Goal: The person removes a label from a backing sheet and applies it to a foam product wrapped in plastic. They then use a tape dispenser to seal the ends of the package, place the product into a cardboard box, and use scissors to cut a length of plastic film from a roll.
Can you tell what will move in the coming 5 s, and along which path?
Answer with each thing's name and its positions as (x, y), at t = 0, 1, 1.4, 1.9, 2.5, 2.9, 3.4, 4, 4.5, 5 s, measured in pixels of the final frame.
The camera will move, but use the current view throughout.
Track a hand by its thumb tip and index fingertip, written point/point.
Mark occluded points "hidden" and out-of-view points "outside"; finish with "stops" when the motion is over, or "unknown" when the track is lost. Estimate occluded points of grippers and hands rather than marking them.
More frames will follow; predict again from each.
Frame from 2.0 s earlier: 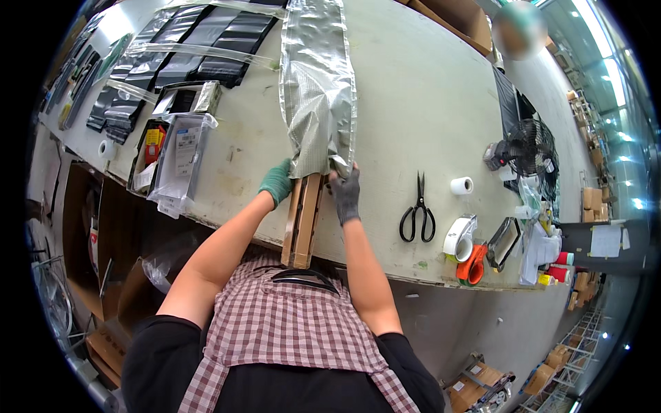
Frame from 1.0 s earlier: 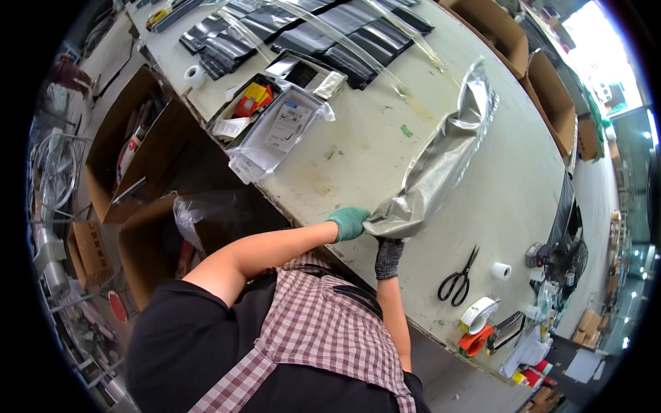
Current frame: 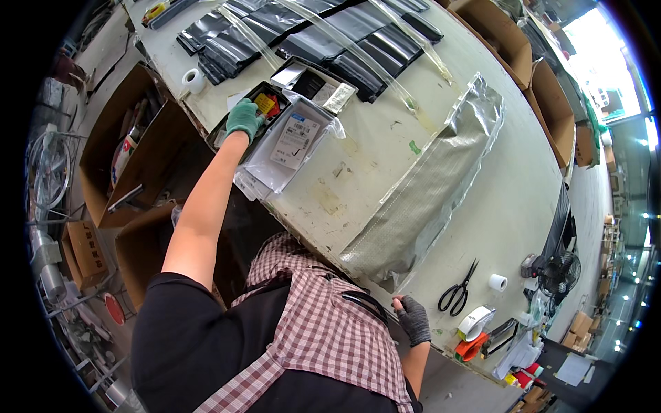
silver plastic mailer bag: (432, 190) (432, 190) (432, 190) (432, 190) (432, 190) (428, 196) (433, 189) (429, 180) (428, 177) (438, 162)
small red card: hidden (387, 248) (386, 261) (378, 272) (382, 282) (350, 296) hidden hidden hidden hidden
left hand: (262, 114)/(254, 113) (250, 143)/(253, 135) (233, 148)/(233, 143) (234, 146)/(232, 142) (263, 143)/(257, 143) (370, 268)/(393, 263) (377, 276)/(405, 276) (367, 224)/(385, 239) (358, 221)/(378, 234) (399, 191)/(404, 182)
right hand: (396, 300)/(397, 299) (382, 248)/(380, 245) (380, 261)/(380, 258) (374, 272)/(373, 270) (374, 282)/(374, 273) (351, 303)/(354, 290) (386, 243)/(391, 239) (410, 257)/(410, 242) (400, 256)/(397, 241) (428, 220)/(420, 227)

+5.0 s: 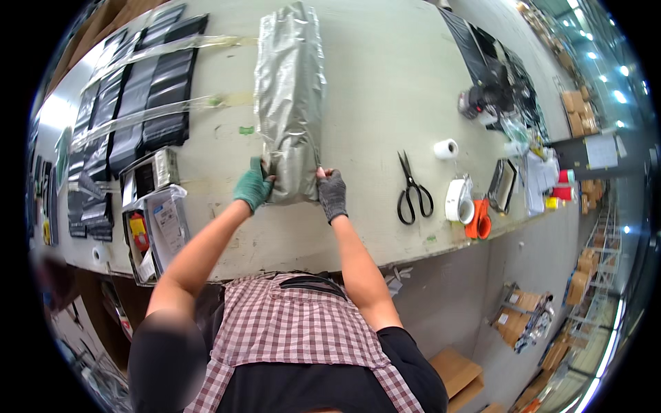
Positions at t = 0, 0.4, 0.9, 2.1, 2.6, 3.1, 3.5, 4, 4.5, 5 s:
silver plastic mailer bag: (290, 108) (289, 123) (315, 193) (324, 200) (331, 205) (324, 196) (347, 226) (337, 162) (334, 165) (331, 152)
white tape dispenser: (460, 200) (458, 195) (422, 271) (345, 287) (397, 294) (383, 291) (416, 251) (450, 200) stops
left hand: (272, 172)/(268, 162) (316, 205)/(334, 199) (382, 263)/(389, 254) (357, 267)/(382, 254) (354, 276)/(381, 270) (376, 259)/(395, 239) (408, 279)/(424, 253) (330, 169)/(316, 139) (313, 230)/(333, 233) (314, 229)/(332, 224)
right hand: (318, 166)/(321, 177) (422, 193)/(434, 189) (412, 283)/(413, 262) (372, 285)/(347, 268) (418, 304)/(401, 279) (385, 295)/(370, 289) (409, 272)/(413, 262) (436, 215)/(455, 202) (364, 224)/(349, 219) (369, 221)/(349, 217)

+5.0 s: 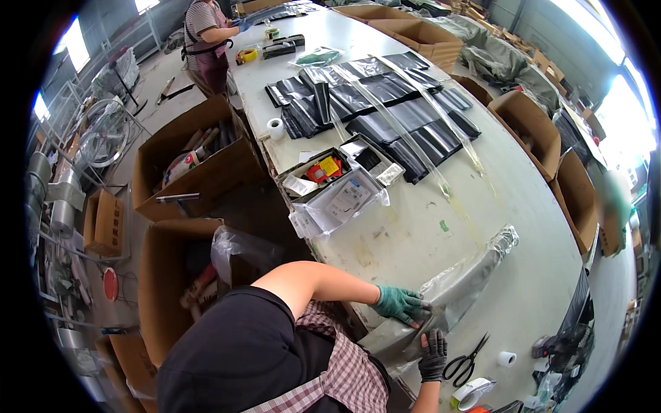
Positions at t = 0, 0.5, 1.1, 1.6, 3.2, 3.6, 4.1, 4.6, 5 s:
silver plastic mailer bag: (449, 294) (470, 280) (471, 276) (437, 347) (432, 344) (425, 356) (434, 370) (444, 362) (437, 363)
orange tape dispenser: (479, 410) (479, 410) (479, 410) outside (387, 378) (361, 367) (353, 388) outside outside
left hand: (401, 317)/(418, 326) (425, 276)/(421, 283) (433, 292)/(442, 305) (400, 389)/(408, 390) (429, 374)/(443, 373) (393, 363)/(408, 373) (397, 375)/(413, 388) (405, 381)/(415, 388) (403, 379)/(424, 386)
right hand: (426, 351)/(423, 336) (450, 322)/(441, 325) (448, 329)/(453, 331) (473, 412)/outside (371, 371)/(367, 362) (361, 390)/(366, 364) (354, 410)/(367, 390) outside/(380, 402) outside/(385, 408)

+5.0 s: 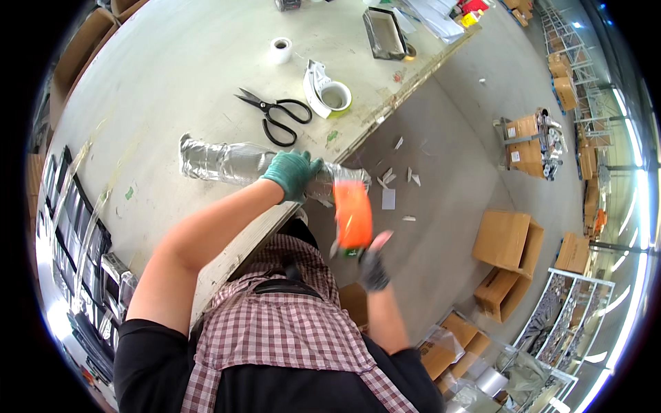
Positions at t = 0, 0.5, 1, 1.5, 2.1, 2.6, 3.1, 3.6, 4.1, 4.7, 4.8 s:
silver plastic mailer bag: (268, 167) (269, 166) (271, 180) (208, 161) (192, 164) (163, 175) (132, 167) (132, 167) (132, 167) (132, 167) (146, 172)
orange tape dispenser: (352, 215) (397, 194) (355, 231) (385, 109) (359, 73) stops
white and blue shipping label: hidden hidden hidden hidden (146, 299) (138, 298) (158, 196) (154, 197) (174, 246) (178, 129) (180, 145)
white label backing sheet: hidden hidden hidden hidden hidden hidden hidden hidden (187, 256) (174, 250) (170, 250)
left hand: (302, 196)/(313, 163) (301, 186)/(308, 153) (311, 197)/(313, 163) (226, 187)/(240, 178) (160, 309)/(155, 303) (153, 302)/(151, 310) (166, 249)/(171, 246) (159, 250)/(166, 248) (163, 246)/(172, 246) (169, 255)/(170, 253) (172, 265)/(166, 261)
right hand: (391, 234)/(343, 215) (453, 233)/(395, 183) (343, 241)/(342, 240) (380, 123)/(388, 111) (211, 193)/(189, 150) (186, 201)/(174, 180) (164, 214)/(173, 216) (161, 216)/(168, 218) (170, 248)/(163, 229) (184, 163)/(173, 146) (193, 201)/(175, 170)

